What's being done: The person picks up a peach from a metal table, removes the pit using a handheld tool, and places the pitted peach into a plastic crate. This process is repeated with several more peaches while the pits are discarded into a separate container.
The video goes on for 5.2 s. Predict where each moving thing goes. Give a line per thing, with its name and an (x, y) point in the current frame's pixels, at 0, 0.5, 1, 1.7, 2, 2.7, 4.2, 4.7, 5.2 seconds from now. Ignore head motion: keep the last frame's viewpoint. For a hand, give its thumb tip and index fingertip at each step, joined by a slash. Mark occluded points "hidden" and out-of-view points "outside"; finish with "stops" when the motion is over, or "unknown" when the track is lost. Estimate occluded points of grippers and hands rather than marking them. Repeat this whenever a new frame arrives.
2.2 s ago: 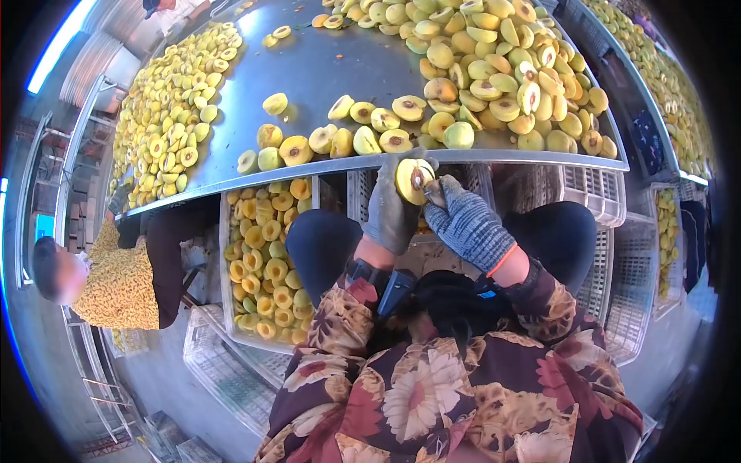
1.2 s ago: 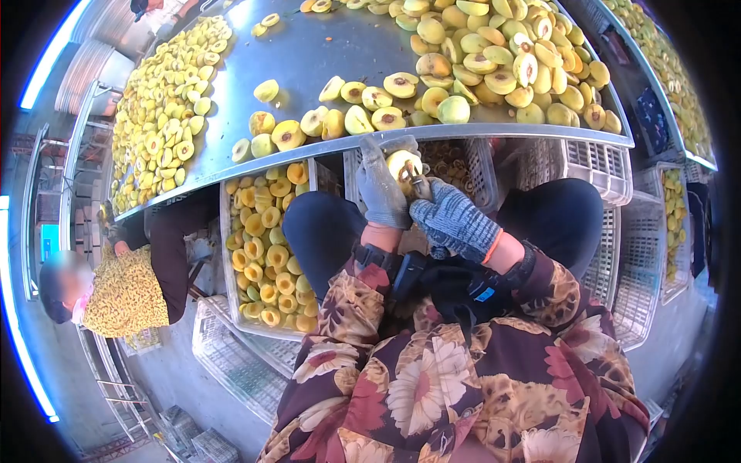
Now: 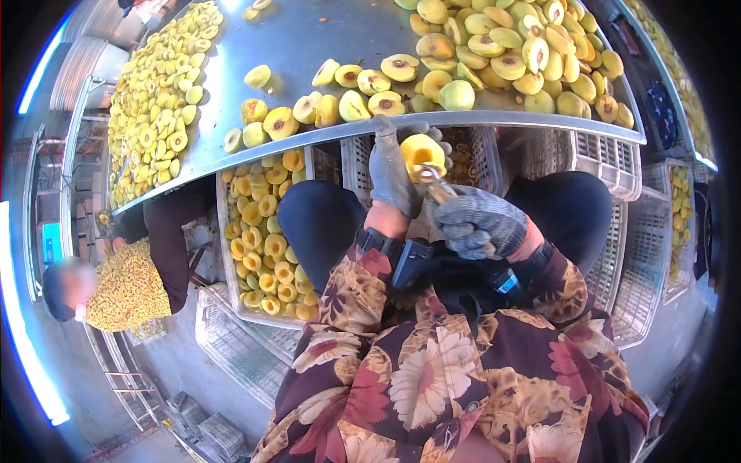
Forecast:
metal pitting tool: (437, 185) (452, 162) (449, 169) (444, 180) (446, 182) (451, 187) (447, 178) (420, 165) (405, 167)
yellow peach half: (423, 156) (274, 202) (230, 293) hidden hidden hidden hidden hidden hidden
pale yellow peach half: hidden hidden hidden hidden hidden hidden (372, 123) (360, 146) (382, 161)
left hand: (376, 116)/(420, 130) (272, 211)/(263, 192) (231, 291)/(223, 287) (236, 268)/(226, 266) (219, 210)/(208, 203) (454, 46)/(420, 31) (337, 109)/(379, 94) (320, 135)/(362, 125) (408, 172)/(386, 142)
right hand: (453, 209)/(443, 214) (458, 179)/(464, 164) (466, 197)/(474, 181) (447, 195)/(456, 184) (468, 195)/(469, 189) (456, 200)/(455, 184) (447, 194)/(449, 173) (413, 185)/(423, 159) (405, 187)/(417, 167)

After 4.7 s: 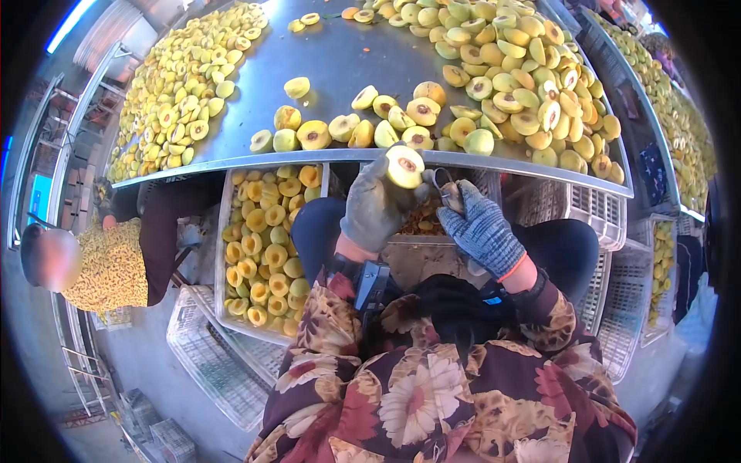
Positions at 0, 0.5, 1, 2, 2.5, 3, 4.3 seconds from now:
metal pitting tool: (449, 193) (434, 194) (431, 202) (429, 203) (428, 204) (438, 201) (447, 199)
pale yellow peach half: (404, 167) (418, 185) (421, 187) (416, 187) (421, 186) (428, 184) (438, 175)
left hand: (372, 149)/(409, 149) (437, 198)/(425, 168) (407, 162)/(427, 163) (402, 163)/(406, 153) (392, 146)/(431, 163) (399, 140)/(438, 164) (418, 125)/(444, 155)
right hand: (441, 210)/(451, 189) (432, 211)/(442, 196) (428, 220)/(434, 205) (426, 225)/(433, 207) (423, 227)/(426, 213) (429, 227)/(428, 231) (462, 215)/(450, 219)

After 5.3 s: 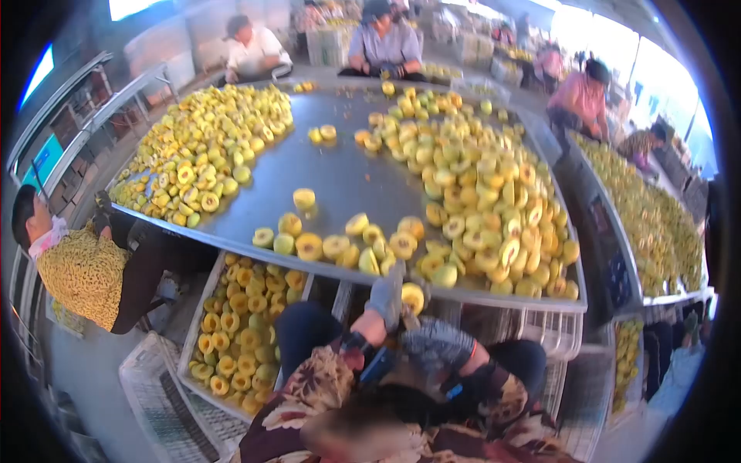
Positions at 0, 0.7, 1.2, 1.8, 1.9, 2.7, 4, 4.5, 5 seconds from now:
pale yellow peach half: (411, 299) (303, 301) (179, 373) (175, 366) (180, 374) (217, 397) (219, 395) (224, 395) hidden
left hand: (394, 261)/(408, 273) (307, 307)/(293, 290) (178, 366)/(172, 359) (182, 368)/(172, 358) (186, 377)/(177, 366) (225, 400)/(210, 385) (225, 402)/(218, 396) (223, 393)/(212, 389) (226, 388)/(218, 386)
right hand: (422, 333)/(411, 328) (418, 337)/(425, 331) (419, 357)/(424, 346) (427, 363)/(428, 353) (426, 365)/(425, 353) (420, 365)/(422, 352) (416, 370)/(415, 358) stops

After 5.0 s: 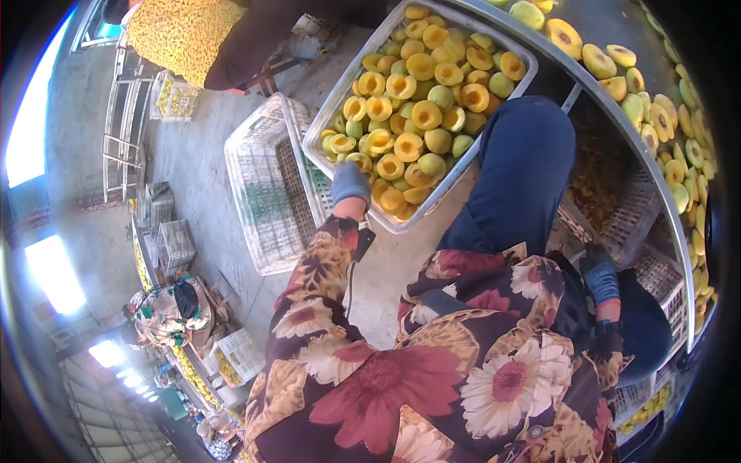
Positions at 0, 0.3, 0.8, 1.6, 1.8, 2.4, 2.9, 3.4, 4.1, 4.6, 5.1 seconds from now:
metal pitting tool: hidden hidden (629, 228) (650, 234) (672, 231) (651, 210) (640, 199) (634, 208) (634, 212) (644, 218) (650, 227)
golden yellow peach half: hidden (684, 119) (684, 119) hidden (683, 171) (654, 183) (651, 183) (648, 189) (642, 189) (644, 193) (644, 200)
left hand: (365, 172)/(354, 168) (368, 164)/(361, 158) (682, 120)/(669, 97) unknown
right hand: (584, 260)/(588, 247) (605, 249)/(610, 242) (628, 246)/(631, 233) (642, 246)/(651, 236) (663, 242)/(674, 226) (645, 222)/(655, 211) (633, 216)/(640, 206) (626, 223)/(630, 210) (627, 224)/(619, 220) (625, 243)/(622, 238) (644, 245)/(634, 244)

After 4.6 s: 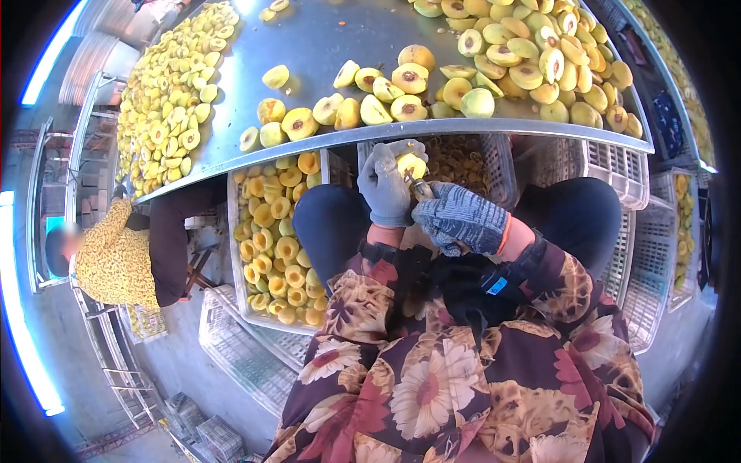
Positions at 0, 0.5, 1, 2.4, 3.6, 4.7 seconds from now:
golden yellow peach half: (410, 168) (415, 172) (425, 178) (246, 325) (244, 321) (249, 309)
left hand: (374, 143)/(410, 147) (388, 134)/(422, 153) (401, 131)/(437, 161) (244, 320)/(240, 309) (233, 316)/(237, 311) (261, 314)/(252, 306)
right hand: (418, 225)/(417, 222) (424, 212)/(420, 219) (442, 213)/(436, 222) (472, 203)/(478, 187) (476, 218)/(471, 204) (483, 223)/(477, 208)

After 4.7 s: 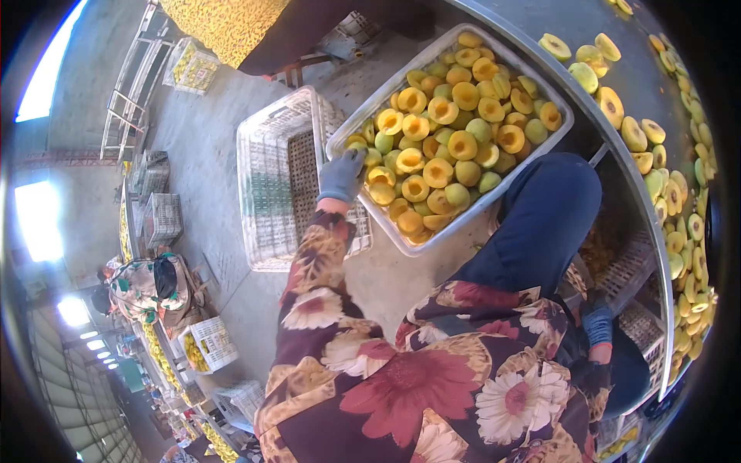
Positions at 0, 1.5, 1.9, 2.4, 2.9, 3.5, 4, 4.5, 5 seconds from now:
metal pitting tool: hidden hidden hidden hidden hidden (592, 292) (612, 298) (630, 304) (650, 310)
golden yellow peach half: (357, 150) (388, 121) (377, 113) (362, 104) hidden hidden hidden hidden hidden
yellow peach half with red pit: (695, 225) (695, 225) (695, 225) (695, 225) (695, 225) (695, 225) (695, 225) (687, 240) (673, 262)
left hand: (364, 167)/(364, 152) (375, 112)/(359, 98) (392, 125)/(385, 96) (375, 115)/(359, 90) (392, 124)/(388, 96) (402, 82)/(378, 71) (693, 191)/(696, 175) (694, 226)/(702, 220) (690, 255)/(690, 259)
right hand: (585, 306)/(591, 291) (582, 308)/(587, 305) (589, 304)/(595, 296) (584, 304)/(589, 296) (579, 305)/(586, 294) (587, 302)/(593, 297) (604, 309)/(609, 303) (609, 319)/(612, 310) (644, 315)/(651, 310)

